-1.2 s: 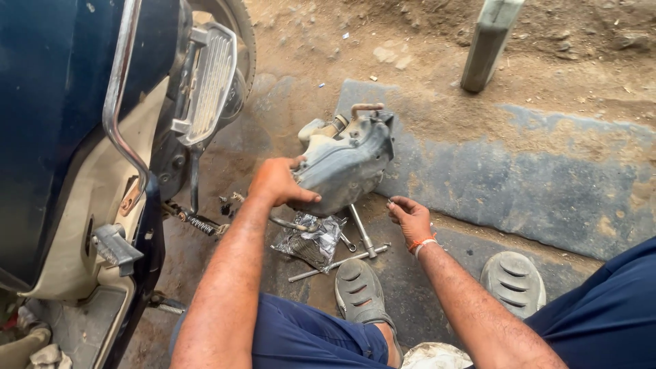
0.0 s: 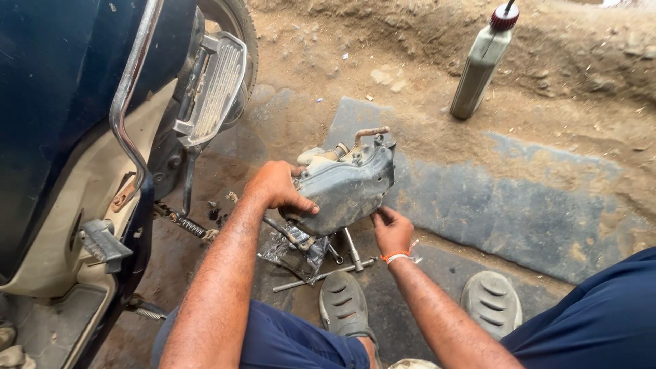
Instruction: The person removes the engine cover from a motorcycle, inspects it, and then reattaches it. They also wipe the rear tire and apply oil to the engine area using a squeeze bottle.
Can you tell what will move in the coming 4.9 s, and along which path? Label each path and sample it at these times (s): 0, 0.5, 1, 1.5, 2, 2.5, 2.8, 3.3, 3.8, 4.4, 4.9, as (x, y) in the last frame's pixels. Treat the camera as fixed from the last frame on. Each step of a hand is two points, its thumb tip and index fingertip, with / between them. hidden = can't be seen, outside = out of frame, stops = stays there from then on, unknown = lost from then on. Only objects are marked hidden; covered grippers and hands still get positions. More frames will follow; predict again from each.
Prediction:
grey plastic engine cover (air filter housing): (343, 184) (339, 188) (339, 189) (340, 193) (344, 195) (347, 200) (322, 203) (307, 221) (240, 274) outside outside
left hand: (313, 217)/(303, 170) (313, 219)/(304, 171) (312, 220)/(305, 173) (314, 223)/(306, 176) (314, 225)/(312, 176) (319, 227)/(317, 193) (316, 211)/(322, 191) (291, 243)/(304, 201) (243, 309)/(242, 260) outside outside
right hand: (374, 213)/(379, 208) (370, 216)/(372, 213) (376, 216)/(364, 222) (374, 221)/(366, 227) (372, 225)/(377, 222) (386, 226)/(383, 227) (384, 196)/(385, 199) (379, 201)/(378, 201) (385, 216)/(383, 213) (360, 207)/(355, 200) (348, 212)/(343, 204)

